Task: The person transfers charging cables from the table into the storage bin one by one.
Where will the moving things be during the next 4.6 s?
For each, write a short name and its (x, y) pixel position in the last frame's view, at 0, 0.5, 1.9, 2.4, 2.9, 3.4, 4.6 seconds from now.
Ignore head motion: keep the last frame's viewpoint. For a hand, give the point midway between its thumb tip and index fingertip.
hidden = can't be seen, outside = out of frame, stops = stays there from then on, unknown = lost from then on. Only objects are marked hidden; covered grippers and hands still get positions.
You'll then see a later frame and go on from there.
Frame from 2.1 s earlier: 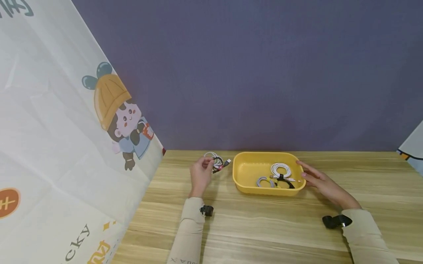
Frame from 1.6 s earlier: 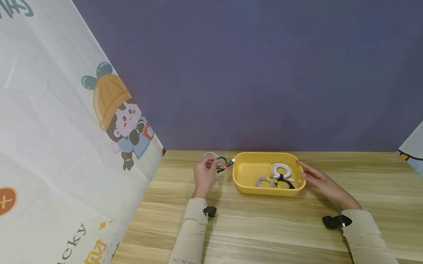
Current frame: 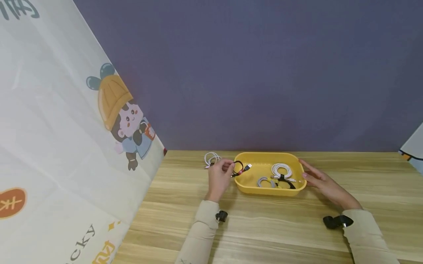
black coiled cable with red tie: (239, 168) (242, 169) (252, 170) (253, 174) (255, 173) (257, 170) (251, 178)
left hand: (236, 164) (241, 165) (252, 165) (251, 173) (253, 169) (253, 164) (239, 157)
right hand: (305, 168) (305, 167) (306, 165) (306, 165) (307, 159) (306, 152) (306, 163)

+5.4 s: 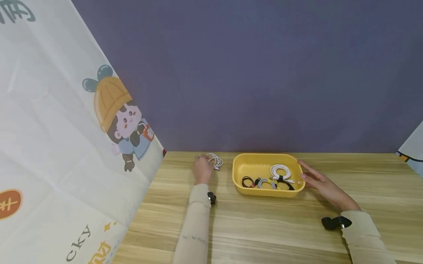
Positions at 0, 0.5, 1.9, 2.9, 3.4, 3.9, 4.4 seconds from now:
white coiled cable with black strap: (214, 161) (214, 160) (220, 167) (220, 168) (217, 169) (215, 170) (217, 172)
left hand: (211, 161) (207, 157) (211, 168) (216, 169) stops

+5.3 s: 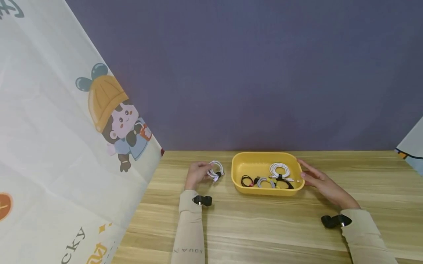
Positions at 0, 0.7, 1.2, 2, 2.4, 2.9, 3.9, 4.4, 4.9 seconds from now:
white coiled cable with black strap: (215, 169) (219, 163) (219, 161) (221, 159) (224, 157) (229, 157) (237, 158) (244, 160) (246, 167)
left hand: (215, 166) (217, 162) (217, 160) (217, 157) (220, 157) (224, 157) (234, 159) (241, 161) (243, 168)

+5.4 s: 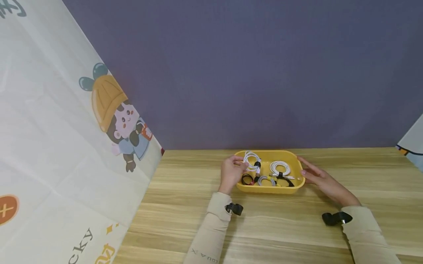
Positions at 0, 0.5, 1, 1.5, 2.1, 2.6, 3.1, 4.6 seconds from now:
white coiled cable with black strap: (252, 161) (256, 162) (259, 159) (260, 160) (258, 163) (258, 164) (259, 163) (262, 154)
left hand: (250, 163) (253, 163) (256, 159) (257, 159) (256, 160) (257, 164) (257, 169) unknown

